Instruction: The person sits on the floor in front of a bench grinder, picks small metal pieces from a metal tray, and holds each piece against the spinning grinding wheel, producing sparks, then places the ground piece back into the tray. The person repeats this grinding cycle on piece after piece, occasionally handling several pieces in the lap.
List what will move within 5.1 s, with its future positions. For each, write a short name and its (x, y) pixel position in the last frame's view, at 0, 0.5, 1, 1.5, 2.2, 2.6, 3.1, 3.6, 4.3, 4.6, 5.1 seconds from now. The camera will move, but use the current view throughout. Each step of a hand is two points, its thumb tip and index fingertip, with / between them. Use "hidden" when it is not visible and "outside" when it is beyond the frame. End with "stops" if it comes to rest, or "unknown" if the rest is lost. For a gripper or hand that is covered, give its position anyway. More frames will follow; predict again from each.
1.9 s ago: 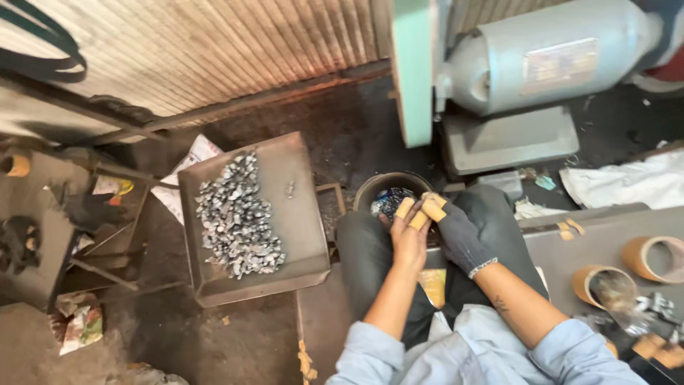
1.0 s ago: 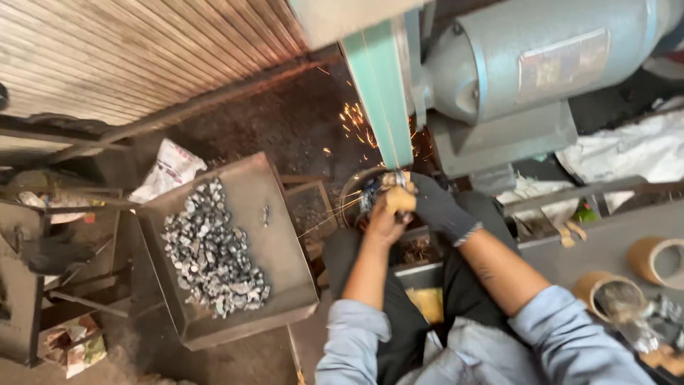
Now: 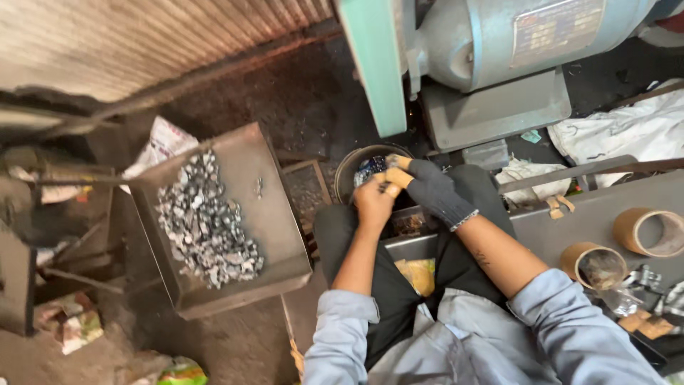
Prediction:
small metal piece: (390, 163) (389, 147) (391, 155) (356, 150) hidden hidden hidden hidden hidden hidden hidden
small metal piece: hidden hidden hidden hidden (394, 181) (397, 142) (405, 174) (384, 142) (395, 144) (400, 144) (392, 146)
left hand: (396, 172)/(387, 165) (408, 166)/(410, 165) (387, 156)/(391, 146) (347, 164)/(328, 146) (384, 188)/(371, 170) (396, 162)/(405, 165) (415, 185)/(415, 184) (377, 160)/(373, 147) (409, 166)/(409, 160) (415, 165)/(411, 157) (390, 152)/(389, 143)
right hand: (390, 166)/(387, 152) (389, 149)/(390, 157) (394, 158)/(385, 154) (372, 181)/(367, 155) (404, 182)/(395, 178) (385, 158)/(386, 158) (402, 189)/(402, 175) (381, 159)/(374, 152) (398, 151)/(393, 157) (397, 153)/(395, 153) (400, 154)/(390, 151)

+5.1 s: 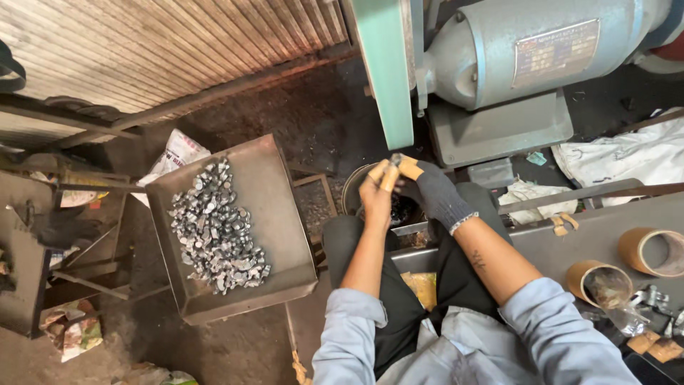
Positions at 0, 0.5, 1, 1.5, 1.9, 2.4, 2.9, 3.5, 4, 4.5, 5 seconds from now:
small metal piece: hidden hidden hidden (409, 208) (400, 160) (407, 184) (384, 159) (400, 157) (402, 167) (377, 157) hidden
left hand: (394, 165)/(393, 157) (326, 189)/(317, 175) (289, 200)/(278, 193) (424, 209)/(429, 208) (401, 180)/(404, 173) (406, 192)/(404, 185) (376, 176)/(374, 165) (412, 182)/(414, 183) (402, 171)/(407, 160) (359, 163)/(358, 153) (273, 207)/(271, 196)
right hand: (403, 166)/(394, 163) (388, 201)/(394, 180) (374, 235)/(376, 210) (425, 205)/(411, 206) (384, 165)/(387, 165) (408, 203)/(408, 179) (374, 192)/(369, 174) (397, 163)/(395, 173) (406, 168)/(398, 169) (380, 193)/(371, 164) (375, 235)/(376, 208)

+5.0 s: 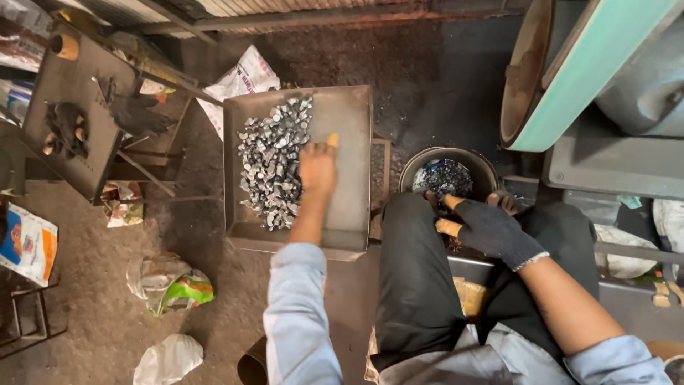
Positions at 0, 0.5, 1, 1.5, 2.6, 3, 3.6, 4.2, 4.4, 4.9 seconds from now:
small metal piece: hidden (492, 221) (501, 156) (517, 179) (502, 155) (502, 163) hidden hidden hidden hidden
small metal piece: hidden hidden hidden hidden hidden hidden hidden (482, 180) (503, 204) (504, 152)
left hand: (339, 161)/(340, 149) (505, 221)/(513, 223) (485, 173)/(492, 175) (491, 190)/(483, 166) (510, 178)/(512, 173) (500, 165)/(505, 154) (404, 146)/(392, 131) (461, 181)/(467, 170) (499, 210)/(507, 210) (478, 162)/(485, 162)
right hand: (442, 228)/(450, 199) (518, 212)/(503, 215) (484, 159)/(484, 158) (517, 182)/(504, 183) (504, 157)/(509, 155) (512, 166)/(502, 158) (477, 189)/(483, 171) (481, 192)/(476, 195) (520, 224)/(501, 212) (489, 151)/(489, 157)

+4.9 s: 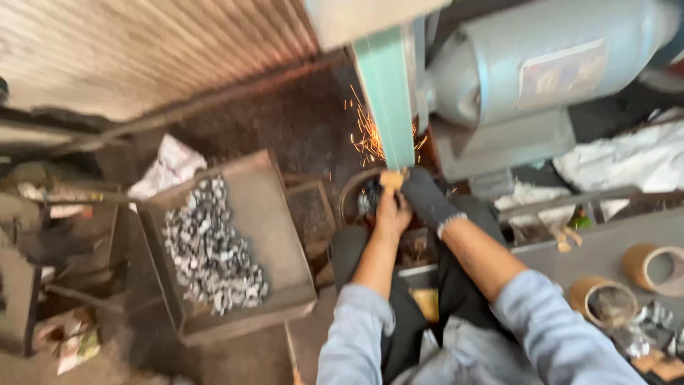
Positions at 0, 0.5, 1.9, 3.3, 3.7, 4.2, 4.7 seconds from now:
small metal piece: (399, 171) (417, 194) (405, 173) hidden hidden hidden hidden
small metal piece: hidden hidden hidden (334, 209) (413, 219) (400, 176) (419, 195)
left hand: (386, 184)/(392, 182) (395, 198)/(389, 187) (417, 183)/(410, 180) (317, 224)/(303, 212) (427, 224)/(432, 225) (400, 191)/(405, 188) (408, 207)/(398, 190)
right hand: (380, 177)/(384, 181) (413, 200)/(414, 190) (398, 183)/(408, 175) (374, 236)/(367, 218) (428, 227)/(409, 224) (384, 190)/(384, 176) (414, 199)/(405, 197)

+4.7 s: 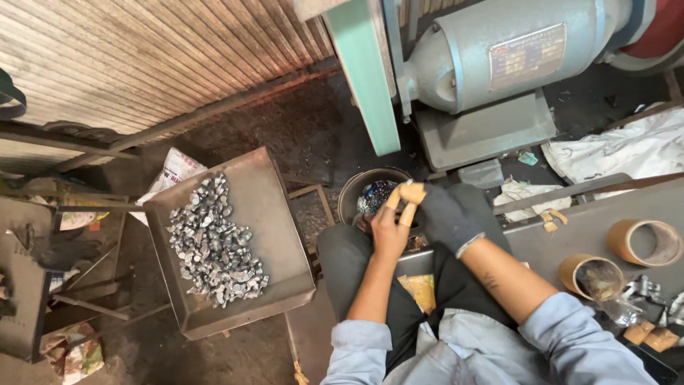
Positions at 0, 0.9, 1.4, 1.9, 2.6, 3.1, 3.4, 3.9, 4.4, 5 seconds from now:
small metal piece: (408, 184) (389, 162) (398, 165) (376, 165) hidden hidden hidden hidden hidden hidden
small metal piece: hidden hidden hidden hidden hidden (410, 211) (401, 210) (394, 164) (403, 192) (371, 168)
left hand: (400, 198)/(389, 182) (403, 180)/(404, 177) (402, 172)/(400, 164) (360, 164)/(359, 158) (285, 226)/(280, 212) (418, 222)/(422, 224) (420, 217)/(426, 218) (388, 180)/(394, 179) (396, 193)/(390, 182) (367, 183)/(364, 172)
right hand: (403, 186)/(395, 186) (389, 170)/(390, 179) (391, 171)/(393, 174) (370, 165)/(360, 161) (373, 239)/(372, 215) (420, 213)/(404, 212) (415, 212)/(401, 212) (380, 167)/(380, 169) (404, 197)/(409, 176) (367, 194)/(362, 181)

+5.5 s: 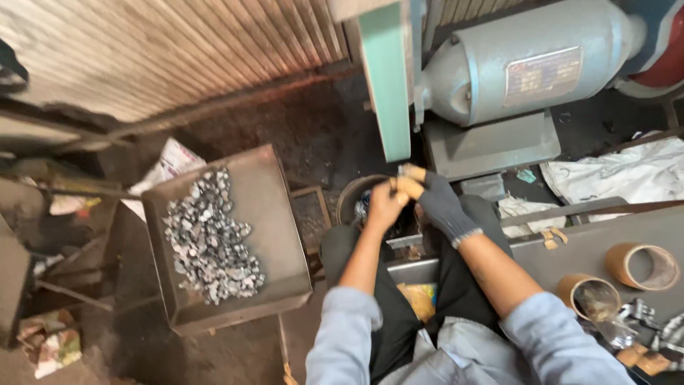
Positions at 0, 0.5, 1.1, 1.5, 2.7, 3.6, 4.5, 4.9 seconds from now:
small metal piece: (402, 171) (402, 173) (381, 170) hidden hidden hidden hidden hidden
small metal piece: hidden hidden hidden hidden (403, 172) (385, 169) (400, 174) (399, 180)
left hand: (407, 194)/(407, 186) (410, 184)/(404, 178) (366, 167)/(365, 160) (281, 223)/(275, 212) (399, 186)/(407, 186) (374, 184)/(374, 174) (416, 188)/(413, 183) (399, 177)/(399, 166)
right hand: (403, 182)/(401, 178) (392, 181)/(400, 177) (383, 188)/(372, 167) (381, 226)/(383, 201) (383, 185)/(383, 169) (382, 183)/(377, 175) (401, 174)/(399, 172) (405, 177)/(394, 176)

